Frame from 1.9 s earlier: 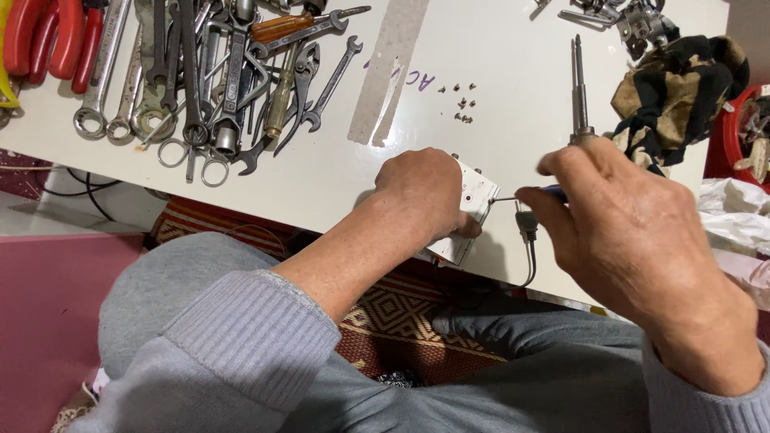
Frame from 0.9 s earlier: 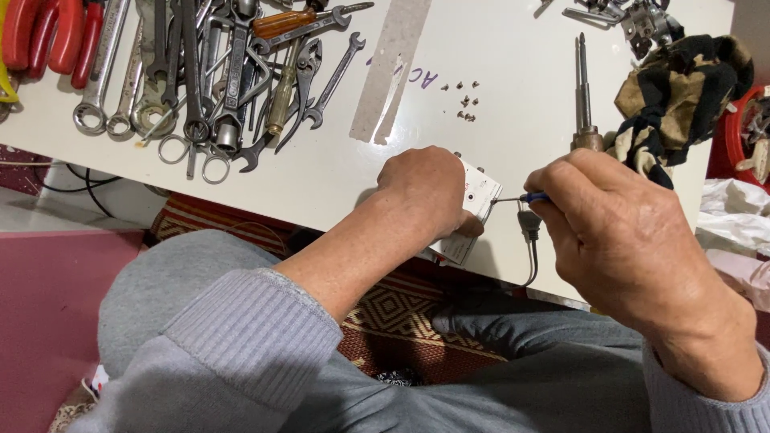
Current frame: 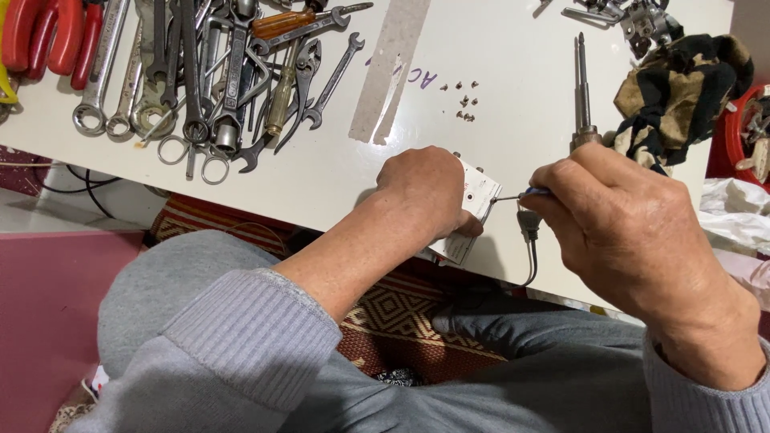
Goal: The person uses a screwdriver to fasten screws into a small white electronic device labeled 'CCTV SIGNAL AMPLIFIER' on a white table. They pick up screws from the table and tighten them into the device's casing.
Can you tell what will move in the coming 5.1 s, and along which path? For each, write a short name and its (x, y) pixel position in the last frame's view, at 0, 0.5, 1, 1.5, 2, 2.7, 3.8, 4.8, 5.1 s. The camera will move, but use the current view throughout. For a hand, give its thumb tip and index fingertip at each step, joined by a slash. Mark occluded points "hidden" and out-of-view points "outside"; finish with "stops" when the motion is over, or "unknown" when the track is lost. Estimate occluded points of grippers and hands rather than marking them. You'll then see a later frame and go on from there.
blue-handled screwdriver: (545, 192) (552, 195) (555, 196) (557, 199) (558, 203) (563, 198) stops
left hand: (475, 233)/(441, 203) (467, 229)/(440, 208) (498, 186)/(439, 196) (493, 200)/(443, 192) (501, 203)/(440, 192) (499, 199)/(443, 185) (500, 199)/(446, 179) stops
right hand: (532, 193)/(546, 191) (546, 189)/(577, 188) (567, 204)/(554, 190) (565, 205)/(544, 190) (557, 205)/(544, 190) (557, 208)/(559, 182) (556, 199)/(559, 192) (547, 185)/(577, 194) (551, 201)/(561, 192)

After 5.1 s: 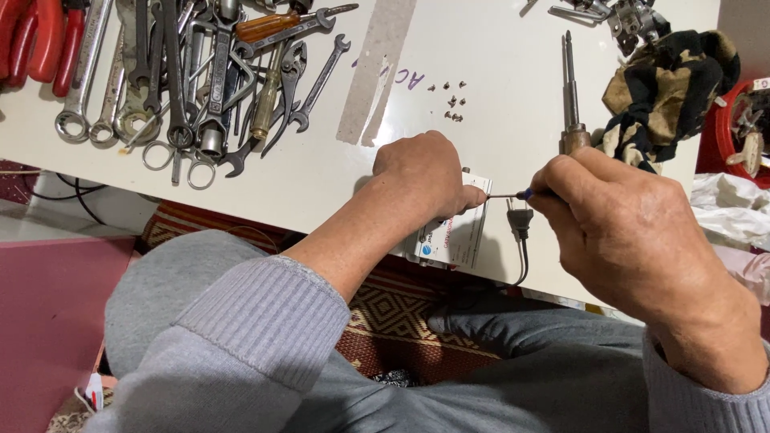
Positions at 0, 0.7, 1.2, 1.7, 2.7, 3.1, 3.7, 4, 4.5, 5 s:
right hand: (536, 199)/(545, 190) (535, 194)/(531, 197) (551, 193)/(526, 217) (545, 203)/(531, 193) (543, 192)/(561, 190) (543, 196)/(535, 190) (544, 186)/(551, 186) (544, 187)/(551, 187) (547, 198)/(544, 172) (540, 191)/(547, 177)

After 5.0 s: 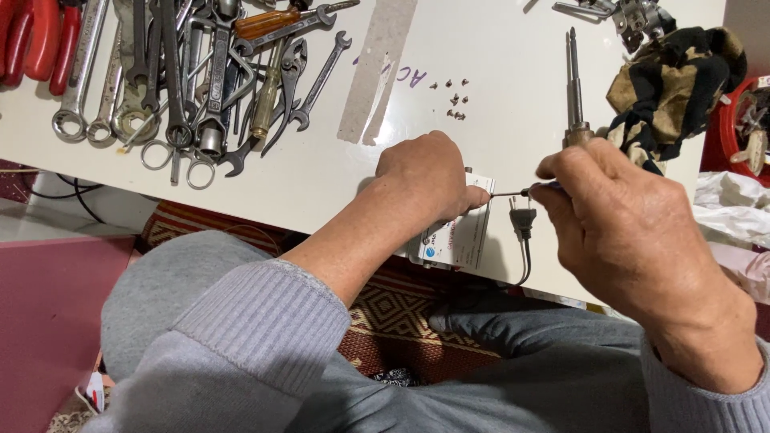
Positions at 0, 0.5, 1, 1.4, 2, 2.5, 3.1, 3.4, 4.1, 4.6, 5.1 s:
blue-handled screwdriver: (549, 190) (546, 192) (555, 189) (588, 176) (602, 180) (620, 174) (657, 156) stops
left hand: (489, 198)/(436, 170) (488, 199)/(436, 170) (490, 198)/(437, 172) (458, 124)/(435, 124) (422, 111)/(439, 112) (480, 113)/(494, 106) (538, 112)/(538, 116) (545, 114)/(545, 117) (539, 119)/(537, 120) stops
right hand: (542, 190)/(550, 176) (542, 196)/(537, 186) (545, 187)/(554, 181) (588, 176)/(602, 166) (598, 176)/(612, 172) (626, 169)/(639, 165) (673, 154)/(688, 145) (674, 152)/(689, 146) (674, 152)/(689, 144) stops

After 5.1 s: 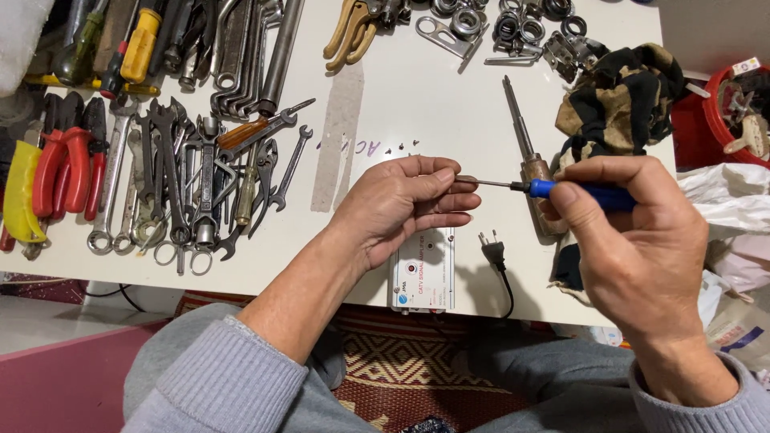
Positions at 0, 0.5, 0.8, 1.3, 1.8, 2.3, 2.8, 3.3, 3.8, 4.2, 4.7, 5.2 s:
blue-handled screwdriver: (545, 189) (547, 188) (547, 186) (535, 195) (546, 199) (554, 208) (519, 258) (510, 270) (505, 270) (495, 279) (494, 257) (489, 257)
white signal amplifier box: (422, 266) (422, 266) (422, 266) (422, 266) (422, 266) (422, 266) (422, 266) (422, 266) (422, 266) (420, 260) (430, 238) (431, 237)
small metal screw: (456, 179) (455, 177) (455, 173) (453, 175) (460, 192) (461, 206) (453, 272) (447, 287) (446, 285) (444, 288) (450, 263) (449, 256)
left hand: (453, 174)/(457, 171) (451, 173)/(458, 167) (451, 173)/(458, 166) (451, 171)/(455, 171) (453, 184)/(459, 187) (440, 179)/(443, 188) (424, 243)/(395, 194) (419, 259)/(392, 216) (420, 267)/(400, 212) (428, 328)/(439, 214) (430, 290)/(449, 193) (429, 292)/(435, 195)
right hand: (558, 185)/(571, 171) (562, 182)/(570, 171) (563, 181)/(568, 172) (539, 201)/(549, 180) (555, 196)/(574, 174) (562, 203)/(586, 180) (524, 251)/(529, 234) (514, 265)/(514, 248) (508, 265)/(505, 250) (493, 277)/(492, 263) (488, 257)/(488, 245) (480, 261)/(475, 244)

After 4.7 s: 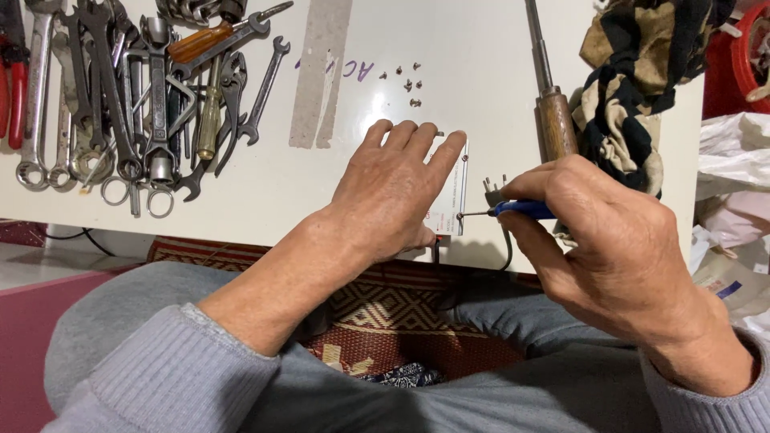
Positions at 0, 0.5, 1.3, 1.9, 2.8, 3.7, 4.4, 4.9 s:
blue-handled screwdriver: (515, 209) (508, 209) (542, 192) (560, 181) (568, 179) (569, 180) (553, 190) (552, 196)
small metal screw: (460, 215) (459, 207) (472, 198) (469, 187) (472, 188) (468, 196) (463, 202) (469, 213)
left hand: (427, 243)/(456, 132) (426, 245)/(439, 134) (452, 222)/(461, 157) (467, 203)/(474, 186) (470, 197)/(484, 190) (457, 201)/(481, 180) (455, 205)/(481, 186) (463, 216)/(492, 196)
right hand: (506, 208)/(508, 194) (496, 213)/(493, 192) (546, 189)/(547, 169) (572, 176)/(582, 149) (582, 173)/(595, 149) (581, 173)/(591, 152) (558, 197)/(565, 169) (556, 191)/(564, 172)

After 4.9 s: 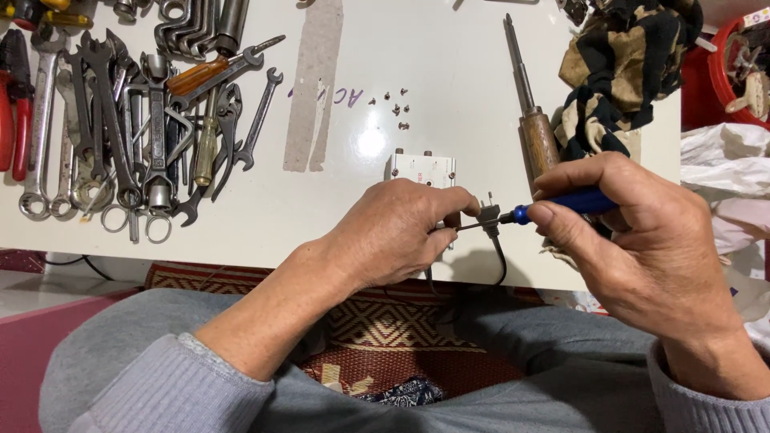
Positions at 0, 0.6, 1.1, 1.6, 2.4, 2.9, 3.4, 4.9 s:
blue-handled screwdriver: (532, 213) (529, 216) (520, 218) (512, 219) (491, 229) (494, 224) (485, 230) (483, 226)
small metal screw: (456, 230) (459, 232) (453, 232) (450, 232) (443, 232) stops
left hand: (451, 233)/(478, 212) (420, 220)/(427, 201) (408, 221)/(409, 207) (405, 221)/(407, 208) stops
right hand: (534, 208)/(542, 189) (532, 208)/(538, 193) (518, 210)/(525, 196) (509, 214)/(517, 201) (466, 231)/(485, 211) (500, 225)/(488, 209) (485, 225)/(472, 217) (490, 226)/(469, 214)

